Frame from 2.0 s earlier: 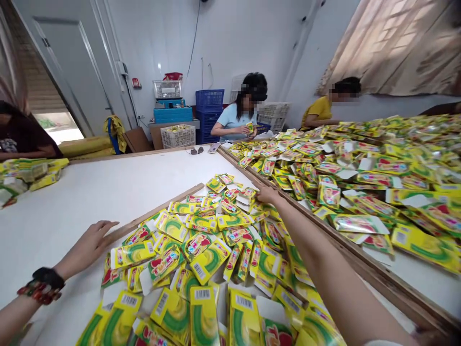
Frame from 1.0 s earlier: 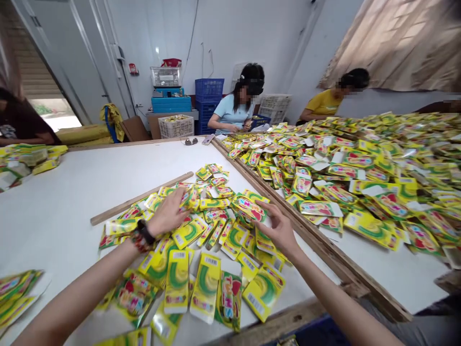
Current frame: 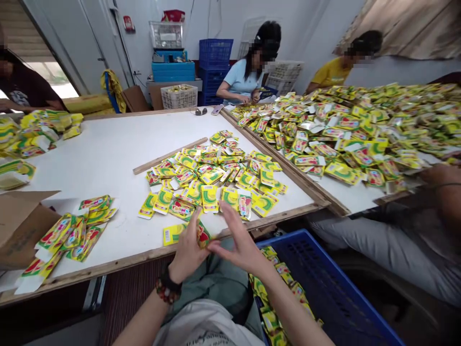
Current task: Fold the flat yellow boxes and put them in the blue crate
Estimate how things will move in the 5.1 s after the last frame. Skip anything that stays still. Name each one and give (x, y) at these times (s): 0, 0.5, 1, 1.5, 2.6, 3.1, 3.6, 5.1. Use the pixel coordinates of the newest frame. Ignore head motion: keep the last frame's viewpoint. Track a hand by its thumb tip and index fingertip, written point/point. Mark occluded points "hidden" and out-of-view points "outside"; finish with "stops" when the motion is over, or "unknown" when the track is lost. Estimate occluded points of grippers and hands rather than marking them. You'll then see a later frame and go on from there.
small yellow box: (202, 234) (226, 229) (223, 227) (280, 246) hidden hidden hidden hidden
small yellow box: (174, 234) (174, 234) (174, 234) (183, 232) (214, 225) (216, 225) (218, 225) hidden
small yellow box: (164, 201) (164, 201) (164, 201) (164, 201) (164, 201) (164, 201) (164, 201) (210, 224)
left hand: (215, 238)/(202, 209) (232, 232)/(222, 218) (231, 231)/(220, 214) (184, 224)/(180, 215) (224, 234)/(213, 209) (227, 227)/(211, 208) (227, 230)/(217, 213) (215, 235)/(204, 206)
right hand: (212, 242)/(210, 210) (227, 219)/(220, 209) (223, 221)/(218, 211) (263, 242)/(265, 225) (220, 212)/(217, 213) (220, 221)/(215, 212) (216, 225)/(212, 214) (212, 222)/(205, 220)

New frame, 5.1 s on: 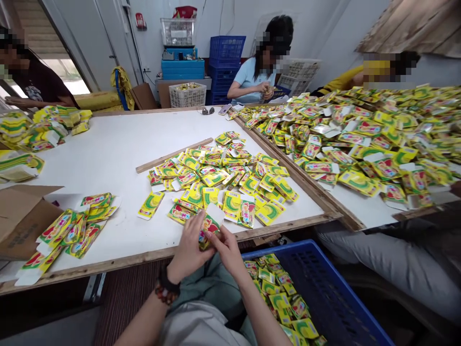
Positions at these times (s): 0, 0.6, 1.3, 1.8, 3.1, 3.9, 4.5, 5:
small yellow box: (209, 231) (216, 243) (218, 239) (216, 237) hidden hidden hidden hidden
small yellow box: (151, 205) (151, 205) (151, 205) (151, 205) (213, 234) (217, 234) (257, 264) hidden
left hand: (213, 244)/(204, 212) (223, 249)/(214, 226) (227, 248)/(221, 226) (224, 242)/(219, 227) (220, 241)/(205, 218) (226, 243)/(215, 218) (191, 218)/(197, 203) (216, 221)/(209, 202)
right hand: (210, 229)/(204, 227) (217, 239)/(207, 237) (217, 232)/(213, 222) (211, 237)/(207, 220) (223, 233)/(211, 224) (217, 226)/(213, 216) (253, 249)/(249, 238) (211, 224)/(208, 213)

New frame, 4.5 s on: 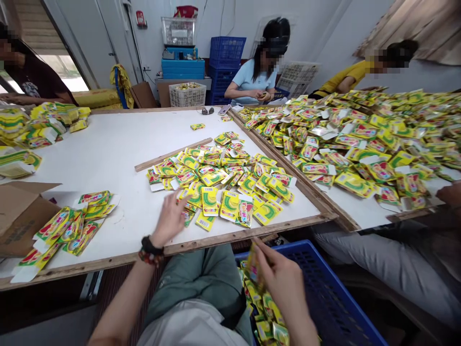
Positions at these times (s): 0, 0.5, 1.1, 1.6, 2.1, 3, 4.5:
small yellow box: hidden (210, 210) (214, 233) (216, 233) (223, 242) hidden hidden
small yellow box: (184, 217) (184, 217) (184, 217) (184, 217) (184, 217) (212, 236) (272, 261)
left hand: (189, 216)/(195, 202) (214, 219)/(208, 200) (223, 235)/(215, 226) (224, 237)/(218, 223) (209, 228)/(202, 211) (215, 241)/(204, 221) (204, 219)/(222, 212)
right hand: (250, 247)/(246, 236) (209, 223)/(206, 212) (219, 231)/(211, 221) (217, 227)/(212, 215) (232, 237)/(225, 225) (217, 237)/(206, 230) (257, 255)/(255, 243)

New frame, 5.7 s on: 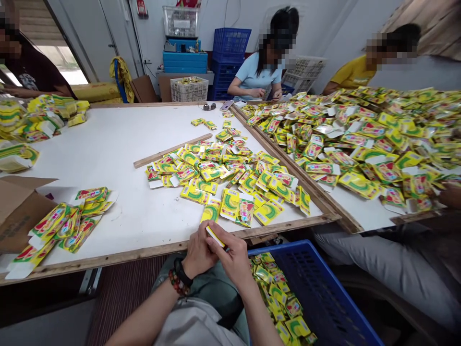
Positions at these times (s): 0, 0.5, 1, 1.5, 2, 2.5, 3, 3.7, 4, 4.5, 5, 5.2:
small yellow box: (211, 210) (211, 210) (212, 209) (214, 233) (216, 242) (216, 238) (215, 232) (229, 240) hidden hidden hidden hidden
small yellow box: hidden hidden hidden hidden hidden hidden hidden hidden hidden (225, 227) (225, 238) (225, 240)
left hand: (219, 244)/(210, 222) (217, 242)/(212, 224) (217, 226)/(212, 206) (219, 239)/(205, 211) (218, 244)/(211, 224) (222, 246)/(211, 224) (219, 244)/(209, 220) (228, 262)/(218, 225) (211, 223)/(215, 220) (230, 238)/(222, 210) (230, 247)/(223, 220) (229, 250)/(224, 222)
right hand: (210, 237)/(207, 222) (206, 238)/(201, 221) (245, 246)/(245, 231) (212, 227)/(215, 211) (215, 227)/(215, 211) (216, 229)/(215, 219) (210, 237)/(211, 218) (243, 230)/(242, 220) (252, 238)/(248, 221) (237, 227)/(227, 217) (232, 234)/(227, 221) (232, 235)/(228, 220)

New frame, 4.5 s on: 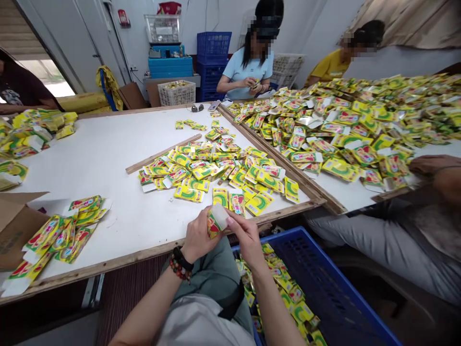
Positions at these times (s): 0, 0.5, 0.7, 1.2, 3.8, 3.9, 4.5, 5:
small yellow box: (217, 221) (218, 231) (218, 234) (212, 226) hidden hidden hidden hidden
small yellow box: hidden hidden hidden hidden hidden (247, 258) (217, 227) (203, 226)
left hand: (223, 231)/(213, 205) (224, 240)/(215, 215) (223, 242)/(216, 216) (219, 238)/(211, 217) (229, 244)/(237, 218) (231, 244)/(238, 218) (220, 238)/(209, 212) (210, 232)/(196, 212)
right hand: (227, 219)/(218, 211) (223, 227)/(217, 214) (223, 228)/(220, 214) (215, 233)/(210, 215) unknown

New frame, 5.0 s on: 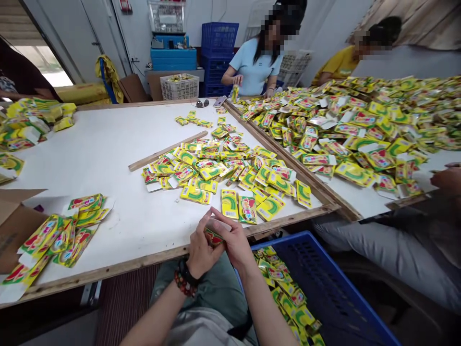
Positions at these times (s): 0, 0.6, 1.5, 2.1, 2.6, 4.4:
small yellow box: (247, 209) (247, 209) (247, 209) (221, 228) (222, 228) hidden
left hand: (221, 239)/(207, 217) (227, 241)/(217, 217) (219, 228)/(220, 218) (229, 230)/(215, 213) (229, 232)/(218, 214) (226, 229)/(230, 226)
right hand: (212, 222)/(209, 209) (217, 225)/(214, 214) (245, 202)/(252, 190) (227, 216)/(218, 219) (222, 218)/(217, 211) (291, 182)/(298, 177)

